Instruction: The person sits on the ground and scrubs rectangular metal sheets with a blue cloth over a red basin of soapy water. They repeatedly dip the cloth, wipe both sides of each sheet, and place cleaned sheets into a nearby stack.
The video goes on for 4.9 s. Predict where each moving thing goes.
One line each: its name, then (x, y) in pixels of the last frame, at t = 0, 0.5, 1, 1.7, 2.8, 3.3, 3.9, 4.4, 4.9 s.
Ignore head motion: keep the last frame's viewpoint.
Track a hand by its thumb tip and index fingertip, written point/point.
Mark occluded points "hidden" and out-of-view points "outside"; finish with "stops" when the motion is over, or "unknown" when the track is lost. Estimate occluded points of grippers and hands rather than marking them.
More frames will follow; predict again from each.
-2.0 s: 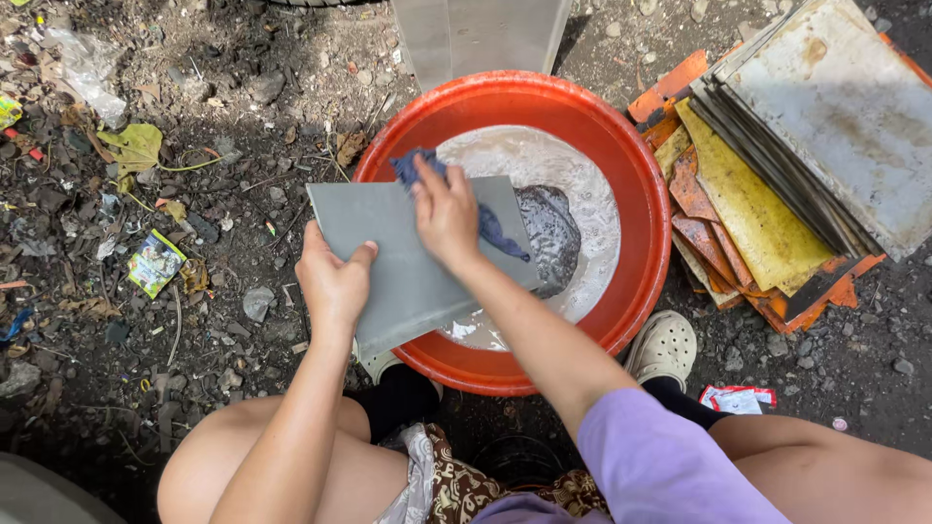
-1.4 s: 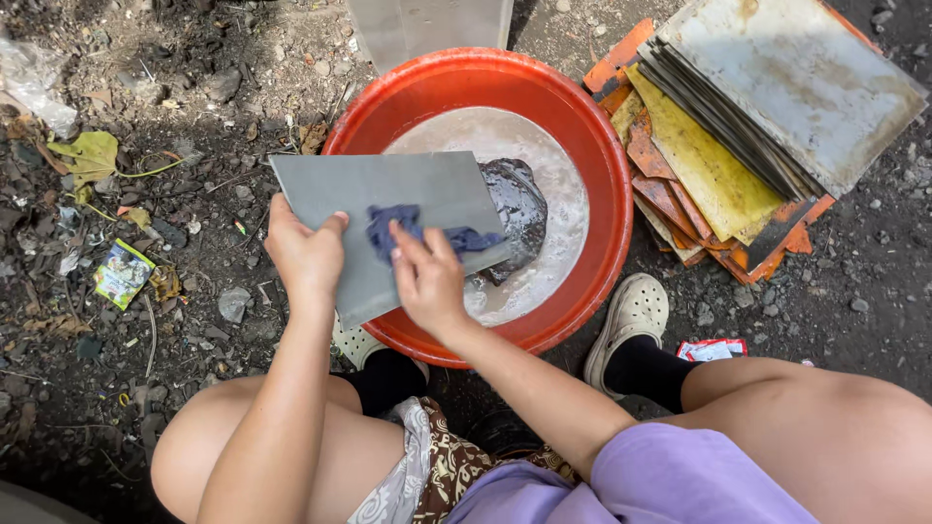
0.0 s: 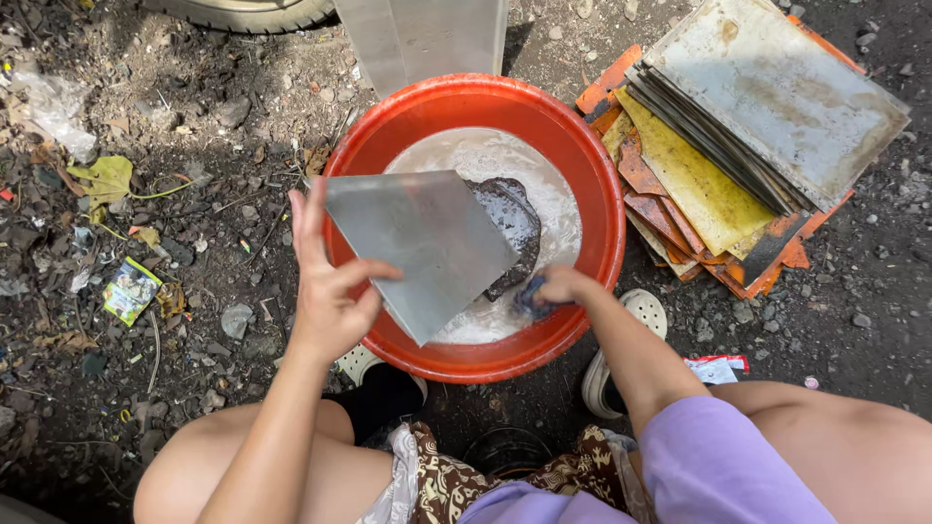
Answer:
grey metal sheet: (418, 245) (382, 269) (390, 256) (388, 255) (384, 263) (383, 260) (397, 247) (399, 251) (408, 250)
blue cloth: (533, 297) (420, 251) (397, 196) (452, 162) (462, 239) (464, 244) (513, 253) (473, 242) (360, 226)
left hand: (369, 285)/(390, 273) (347, 263)/(299, 238) (350, 262)/(311, 234) (351, 260)/(309, 235) (352, 266)/(306, 231) (348, 261)/(304, 234) (354, 243)/(306, 204) (302, 219)/(338, 199) (318, 232)/(340, 233)
right hand: (541, 308)/(537, 296) (442, 260)/(424, 235) (392, 240)/(378, 203) (449, 178)/(447, 155) (443, 199)/(428, 169) (444, 184)/(431, 152) (534, 282)/(510, 259) (509, 230)/(492, 203) (361, 255)/(360, 218)

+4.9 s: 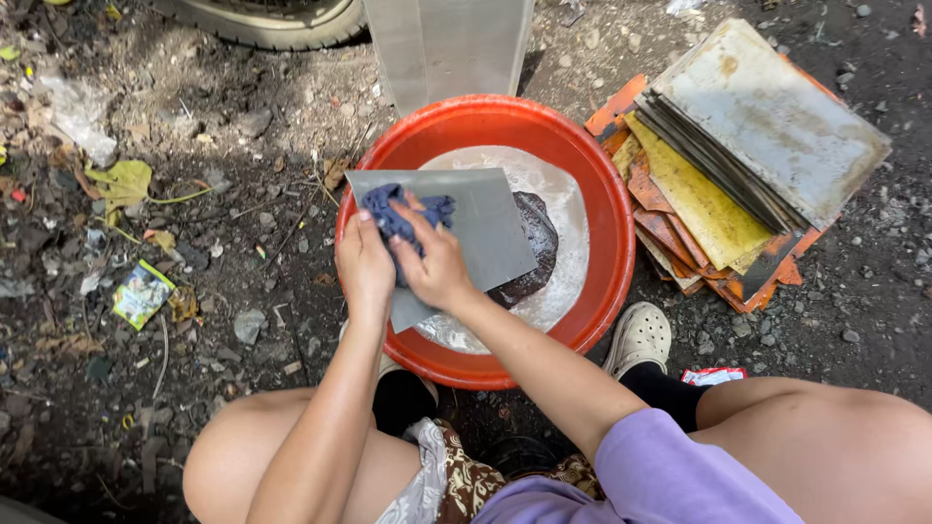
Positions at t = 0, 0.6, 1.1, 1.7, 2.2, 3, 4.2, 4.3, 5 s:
grey metal sheet: (444, 237) (431, 240) (441, 240) (427, 232) (431, 242) (427, 231) (427, 228) (424, 232) (430, 228)
blue cloth: (402, 213) (418, 163) (393, 200) (489, 217) (481, 260) (503, 222) (526, 254) (476, 240) (412, 233)
left hand: (364, 216)/(381, 220) (398, 238)/(365, 216) (397, 245)/(367, 231) (396, 231)/(367, 211) (380, 239)/(345, 215) (379, 233)/(346, 206) (346, 186)/(358, 169) (345, 188)/(363, 173) (358, 197)/(355, 179)
right hand: (402, 239)/(402, 205) (424, 180)/(420, 162) (406, 216)/(400, 198) (491, 229)/(491, 218) (494, 266)/(486, 248) (524, 233)/(512, 217) (547, 264)/(527, 221) (497, 248)/(476, 199) (407, 252)/(417, 220)

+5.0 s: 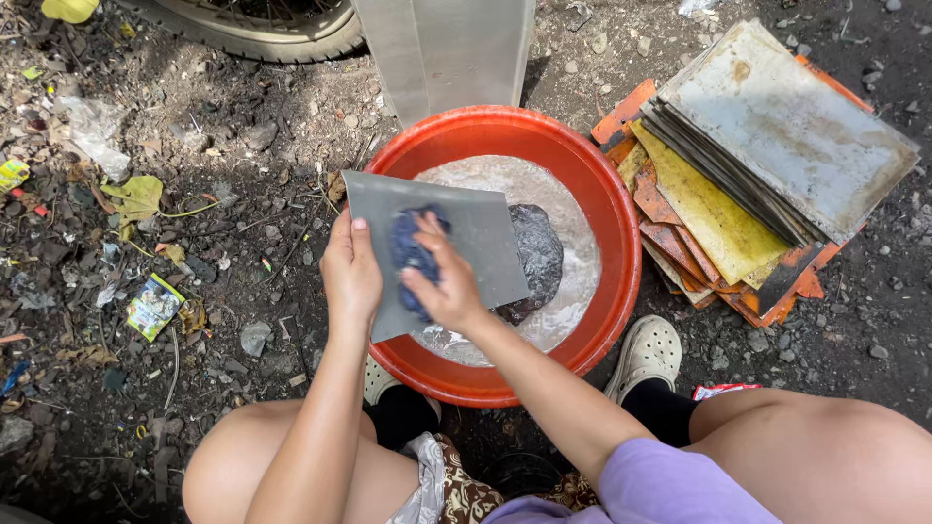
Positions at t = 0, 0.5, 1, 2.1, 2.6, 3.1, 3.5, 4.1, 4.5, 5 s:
grey metal sheet: (433, 250) (424, 257) (431, 254) (429, 260) (419, 268) (441, 254) (430, 254) (425, 252) (432, 252) (435, 250)
blue cloth: (415, 255) (457, 247) (494, 204) (449, 251) (451, 251) (497, 189) (511, 233) (446, 240) (408, 239) (502, 198)
left hand: (359, 223)/(357, 204) (372, 234)/(356, 206) (378, 247)/(350, 215) (383, 256)/(346, 221) (371, 262)/(331, 231) (395, 253)/(360, 220) (386, 243)/(355, 212) (343, 224)/(358, 217) (358, 225)/(358, 209) (388, 244)/(364, 215)
right hand: (410, 275)/(419, 241) (460, 255)/(462, 229) (501, 208)/(502, 186) (443, 270)/(449, 248) (447, 273)/(445, 251) (503, 198)/(499, 179) (522, 261)/(519, 236) (477, 280)/(463, 253) (414, 278)/(402, 260) (505, 212)/(504, 194)

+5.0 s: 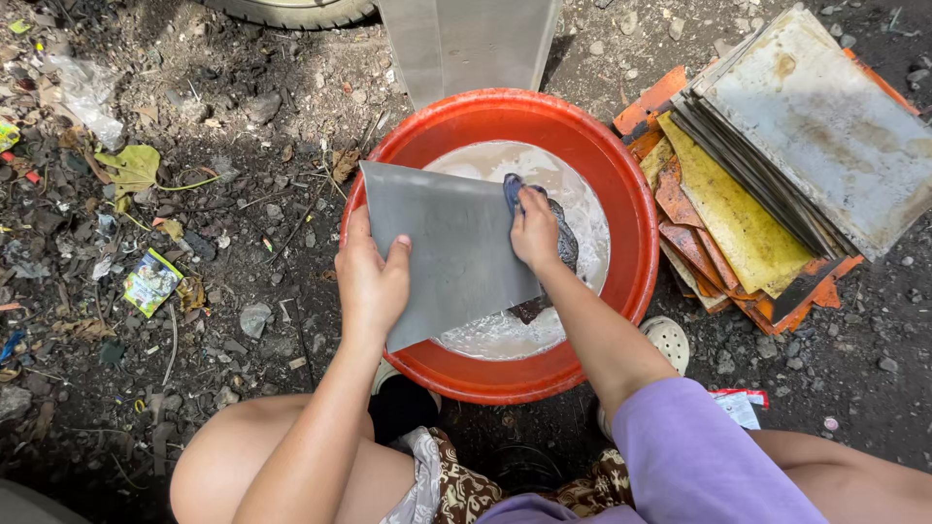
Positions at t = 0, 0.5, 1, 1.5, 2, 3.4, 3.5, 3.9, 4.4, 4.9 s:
grey metal sheet: (447, 250) (432, 245) (503, 246) (513, 228) (548, 136) (446, 231) (446, 219) (467, 248) (453, 241) (475, 245)
blue cloth: (515, 194) (531, 284) (575, 231) (574, 297) (566, 267) (594, 264) (624, 237) (535, 242) (551, 231) (518, 194)
left hand: (398, 241)/(374, 209) (384, 237)/(360, 203) (495, 245)/(506, 229) (512, 230)/(520, 205) (441, 230)/(444, 231) (399, 219)/(397, 215) (400, 222)/(398, 215) (441, 249)/(426, 226) (427, 258)/(399, 221) (460, 265)/(436, 237)
right hand: (518, 208)/(518, 190) (554, 316)/(539, 297) (598, 193)/(591, 136) (563, 226)/(580, 192) (679, 169)/(684, 143) (607, 246)/(598, 237) (627, 220)/(621, 208) (577, 212)/(535, 165) (531, 237)/(540, 217) (509, 188)/(514, 162)

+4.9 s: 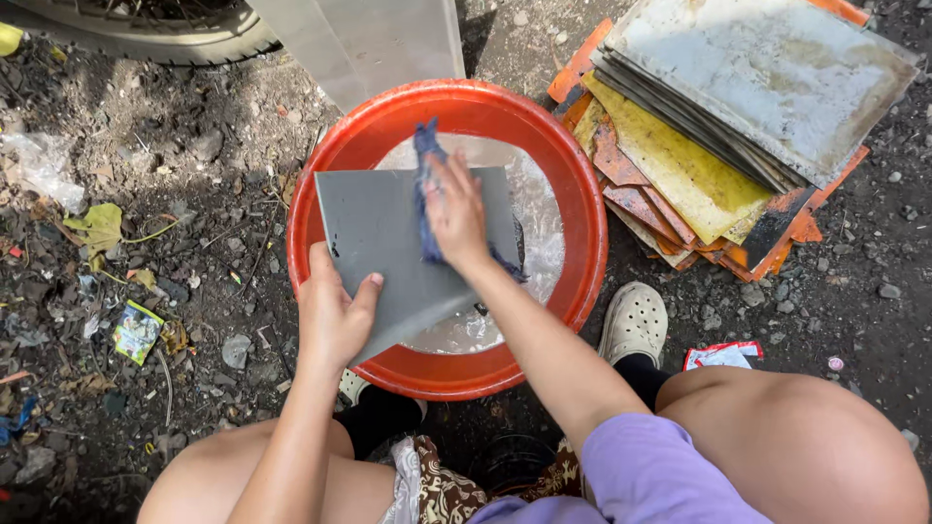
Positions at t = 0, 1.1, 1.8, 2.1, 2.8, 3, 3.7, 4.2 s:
grey metal sheet: (408, 252) (376, 0) (351, 49) stops
blue cloth: (430, 196) (540, 267) (540, 267) (540, 267) (540, 267) (540, 267) (504, 275) (473, 282)
rust-stained metal sheet: (762, 80) (762, 80) (762, 80) (751, 55) (705, 65) (602, 86) (319, 241) (325, 263)
left hand: (377, 280)/(347, 256) outside (532, 30)/(547, 4) (596, 62)/(586, 28) (573, 42)/(564, 48) (481, 67)/(477, 65) (252, 274)/(252, 273) (295, 277)/(290, 270)
right hand: (431, 188)/(432, 160) (433, 42)/outside (590, 121)/(573, 94) (785, 98)/(798, 66) (768, 132)/(788, 124) (684, 149)/(686, 135) (494, 317)/(510, 293) (481, 289)/(467, 274)

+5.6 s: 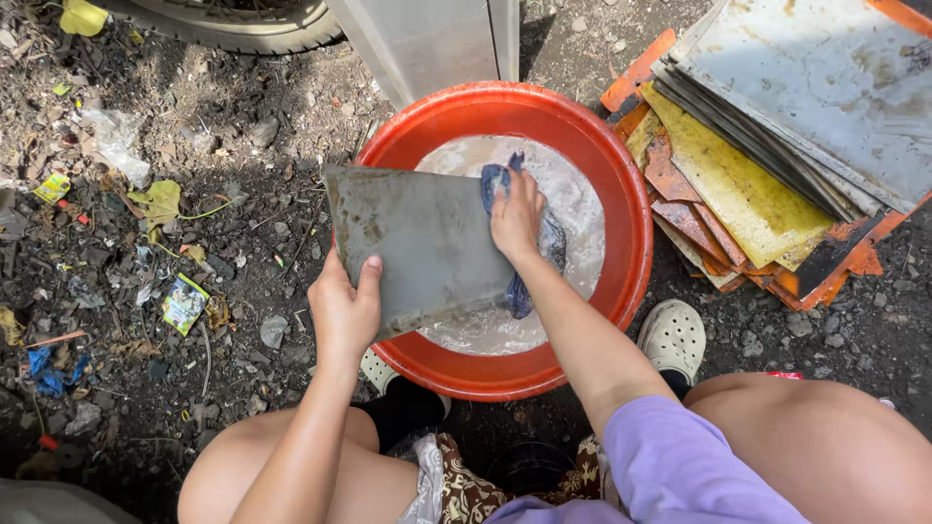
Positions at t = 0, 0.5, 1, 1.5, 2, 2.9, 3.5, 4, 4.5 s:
blue cloth: (501, 204) (447, 159) (514, 257) (508, 288) (455, 222) (534, 181) (556, 181) (562, 196) (570, 220)
rust-stained metal sheet: (418, 246) (415, 240) (408, 257) (413, 268) (413, 258) (419, 252) (416, 243) (415, 248) (420, 257)
left hand: (373, 259)/(355, 240) (369, 261)/(357, 253) (364, 260)/(349, 245) (354, 263)/(341, 252) (358, 276)/(343, 271) (364, 274)/(353, 270) (362, 265)/(350, 259) (372, 263)/(349, 243) (384, 250)/(369, 241)
right hand: (499, 192)/(508, 166) (452, 170)/(458, 145) (511, 266)/(515, 245) (510, 295)/(502, 270) (461, 235)/(461, 212) (541, 162)/(535, 143) (551, 202)/(538, 185) (592, 295)/(579, 271) (591, 244)/(568, 226)

